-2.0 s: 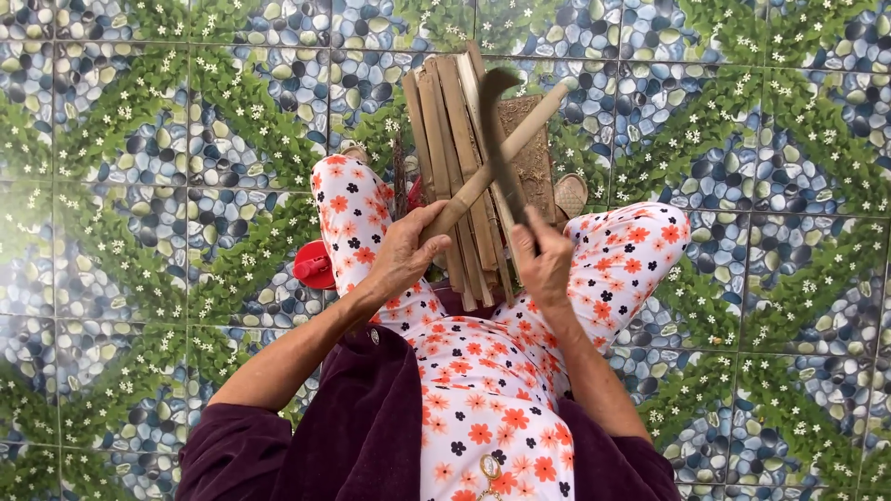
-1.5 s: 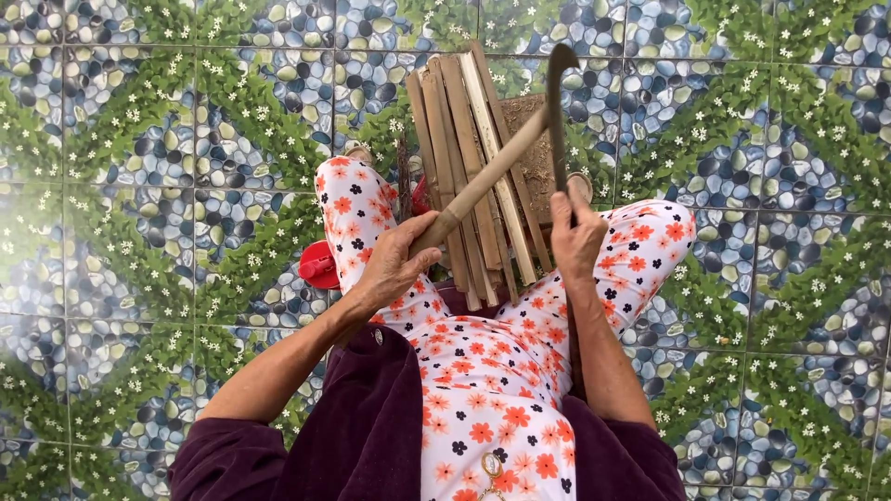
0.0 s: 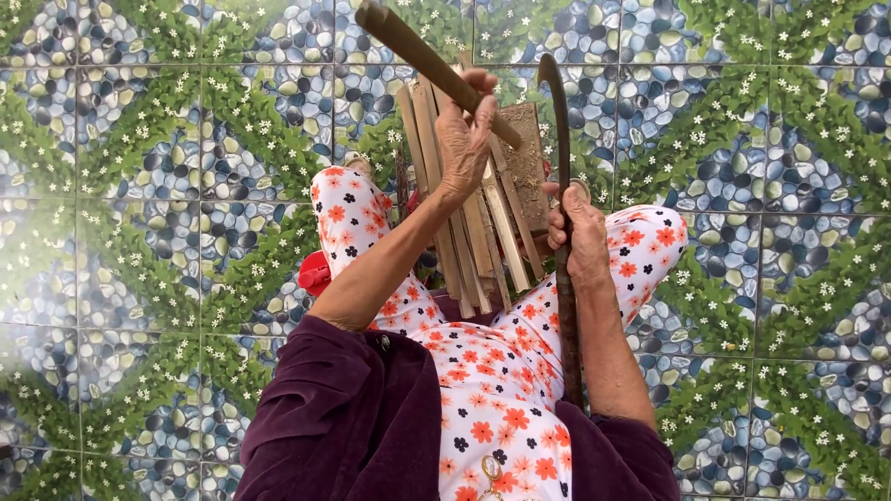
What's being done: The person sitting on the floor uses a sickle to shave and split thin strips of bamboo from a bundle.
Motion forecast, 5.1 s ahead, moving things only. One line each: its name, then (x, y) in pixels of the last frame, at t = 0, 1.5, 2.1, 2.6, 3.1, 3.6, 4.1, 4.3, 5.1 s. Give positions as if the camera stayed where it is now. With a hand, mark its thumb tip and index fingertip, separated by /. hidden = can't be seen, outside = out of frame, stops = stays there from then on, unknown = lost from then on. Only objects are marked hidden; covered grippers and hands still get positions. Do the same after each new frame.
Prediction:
curved sickle with long handle: (564, 202) (499, 210) (484, 218) (486, 217) (509, 205) (522, 187) (482, 211) (498, 199) (472, 225)
bamboo strip: (452, 86) (420, 134) (430, 149) (434, 155) (438, 151) (444, 154) (431, 176) (434, 182) (448, 190)
left hand: (495, 100)/(489, 75) (403, 128)/(355, 111) (399, 143)/(358, 107) (405, 153)/(378, 123) (418, 155)/(413, 148) (422, 166)/(422, 159) (424, 182)/(420, 176) (418, 185)/(423, 175) (406, 221)/(411, 206)
right hand: (573, 188)/(548, 186) (498, 226)/(488, 218) (494, 235)/(475, 225) (502, 236)/(484, 228) (516, 215)/(500, 210) (527, 198)/(511, 204) (487, 222)/(482, 212) (501, 205)/(497, 200) (470, 245)/(477, 217)

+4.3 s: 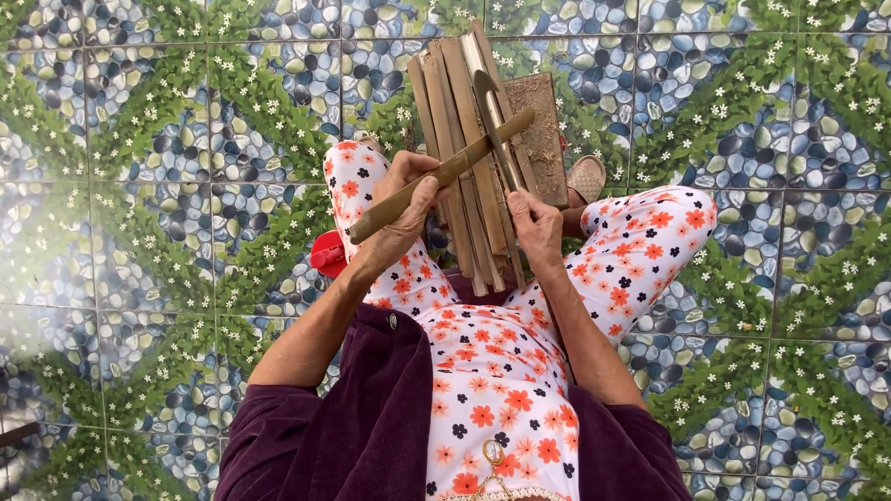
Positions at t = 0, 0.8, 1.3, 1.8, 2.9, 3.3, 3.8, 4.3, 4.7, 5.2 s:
curved sickle with long handle: (512, 188) (486, 216) (520, 196) (546, 177) (565, 162) (544, 171) (490, 210) (553, 168) (548, 177) (502, 212)
bamboo strip: (447, 171) (462, 180) (484, 191) (481, 190) (445, 188) (447, 177) (463, 159) (445, 177) (450, 177) (468, 172)
left hand: (431, 174)/(435, 164) (418, 213)/(424, 197) (447, 239)/(453, 231) (383, 310)/(456, 227) (372, 217)/(395, 234) (370, 209)/(387, 232) (382, 194)/(400, 214) (354, 218)/(375, 238) (348, 219)/(365, 241) (366, 210)/(382, 229)
right hand: (516, 195)/(511, 189) (483, 236)/(491, 207) (521, 208)/(525, 192) (545, 189)/(553, 175) (566, 170)/(569, 163) (544, 185)/(550, 175) (490, 222)/(497, 206) (552, 175)/(560, 170) (546, 185)/(555, 174) (493, 229)/(508, 209)

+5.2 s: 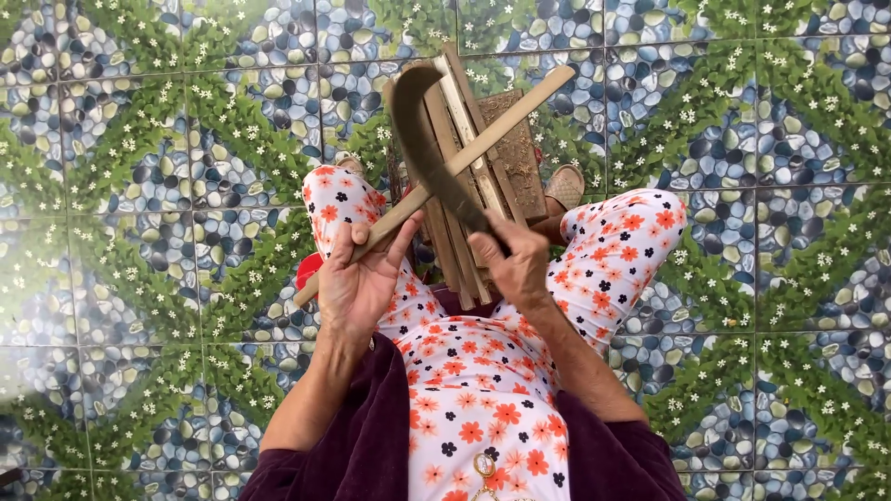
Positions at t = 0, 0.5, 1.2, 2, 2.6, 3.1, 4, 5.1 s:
curved sickle with long handle: (475, 218) (538, 183) (574, 162) (552, 156) (484, 201) (528, 186) (474, 216) (520, 190)
bamboo strip: (437, 181) (429, 190) (411, 198) (413, 221) (421, 201) (428, 209) (431, 211) (424, 223)
left hand: (339, 224)/(355, 242) (357, 227)/(373, 227) (353, 244)/(363, 243) (368, 253)/(379, 256) (382, 243)/(395, 242) (396, 253)/(404, 247) (407, 255)/(419, 251) (400, 263)/(414, 259)
right hand: (467, 236)/(481, 215) (538, 189)/(541, 180) (575, 167)/(563, 164) (535, 168)/(524, 165) (487, 210)/(487, 194) (528, 183)/(513, 192) (485, 232)/(482, 219) (522, 192)/(506, 199)

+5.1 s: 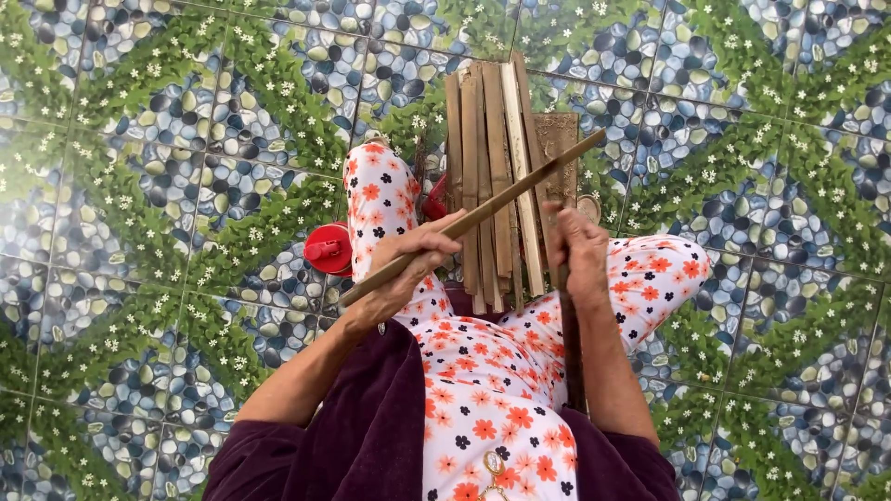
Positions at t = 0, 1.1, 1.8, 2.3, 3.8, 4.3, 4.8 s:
curved sickle with long handle: (562, 206) (564, 230) (511, 218) (614, 193) (633, 193) (534, 207) (616, 199)
bamboo strip: (476, 216) (537, 202) (519, 182) (474, 208) (479, 193) (492, 176) (480, 182)
left hand: (443, 249)/(456, 249) (451, 271)/(489, 287) (474, 202)/(464, 200) (434, 226)/(415, 236) (450, 210)/(427, 210) (476, 177)/(453, 184) (459, 191)/(437, 196)
right hand: (565, 208)/(545, 212) (593, 210)/(554, 221) (507, 232)/(508, 221) (609, 196)/(607, 188) (629, 201)/(623, 193) (530, 212)/(535, 201) (613, 204)/(604, 194)

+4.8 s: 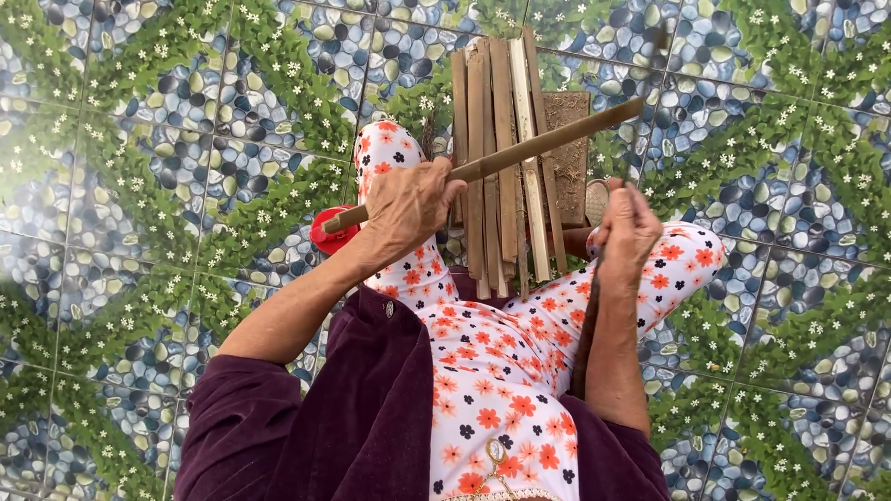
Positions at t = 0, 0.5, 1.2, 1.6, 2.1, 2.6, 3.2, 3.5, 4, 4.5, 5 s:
curved sickle with long handle: (625, 184) (564, 185) (594, 180) (590, 178) (560, 185) (621, 173) (525, 203) (641, 163) (534, 197) (660, 176) (609, 171)
bamboo strip: (483, 167) (497, 166) (479, 178) (482, 175) (490, 165) (486, 170) (505, 155) (475, 169) (517, 153) (481, 153) (520, 151)
left hand: (461, 176)/(440, 182) (472, 176)/(448, 182) (454, 187)/(435, 191) (457, 183)/(434, 188) (463, 176)/(442, 182) (457, 185)/(434, 190) (478, 169)/(456, 171) (445, 184)/(422, 192) (494, 165)/(476, 163) (457, 165)/(437, 167) (492, 160)/(476, 161)
right hand: (622, 189)/(613, 179) (563, 198)/(558, 188) (594, 191)/(587, 180) (587, 186)/(586, 175) (555, 196)/(560, 182) (616, 180)/(612, 171) (516, 206)/(523, 188) (633, 168)/(633, 161) (527, 204)/(533, 186) (653, 188)/(646, 176) (605, 175)/(604, 171)

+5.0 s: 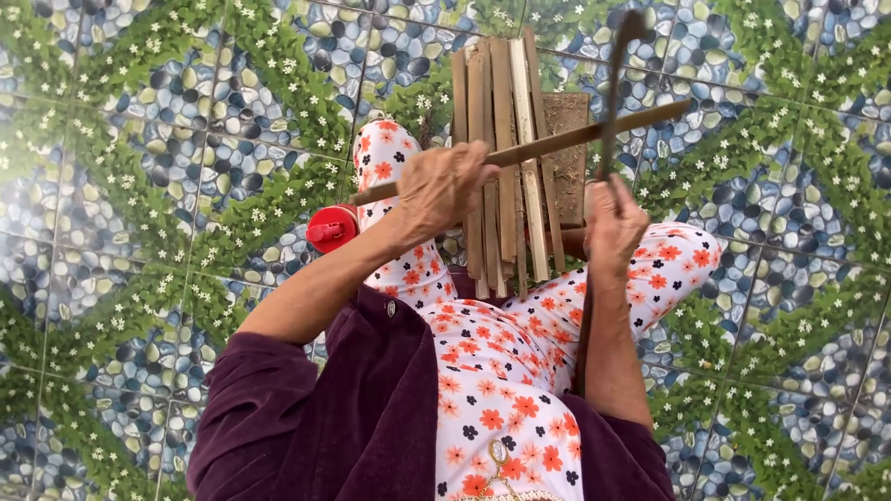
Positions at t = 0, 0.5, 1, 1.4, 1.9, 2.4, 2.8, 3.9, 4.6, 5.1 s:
curved sickle with long handle: (604, 175) (595, 173) (640, 136) (573, 156) (556, 158) (538, 163) (581, 157) (562, 167) (525, 183) (551, 169)
bamboo strip: (518, 153) (510, 143) (527, 138) (527, 132) (503, 129) (500, 126) (485, 144) (490, 134) (517, 134) (489, 144)
left hand: (490, 161)/(474, 162) (487, 157)/(463, 157) (492, 156)/(470, 158) (496, 150)/(474, 149) (476, 146)/(454, 146) (478, 136)/(452, 142) (461, 156)/(436, 162) (462, 142)/(440, 151) (493, 145)/(472, 153) (464, 159)/(439, 160)
right hand: (601, 179)/(599, 175) (591, 175)/(597, 162) (633, 141)/(639, 126) (575, 163)/(566, 152) (559, 157)/(539, 153) (536, 164)/(535, 153) (578, 163)/(575, 152) (560, 175)/(558, 165) (524, 195)/(520, 183) (548, 176)/(548, 164)

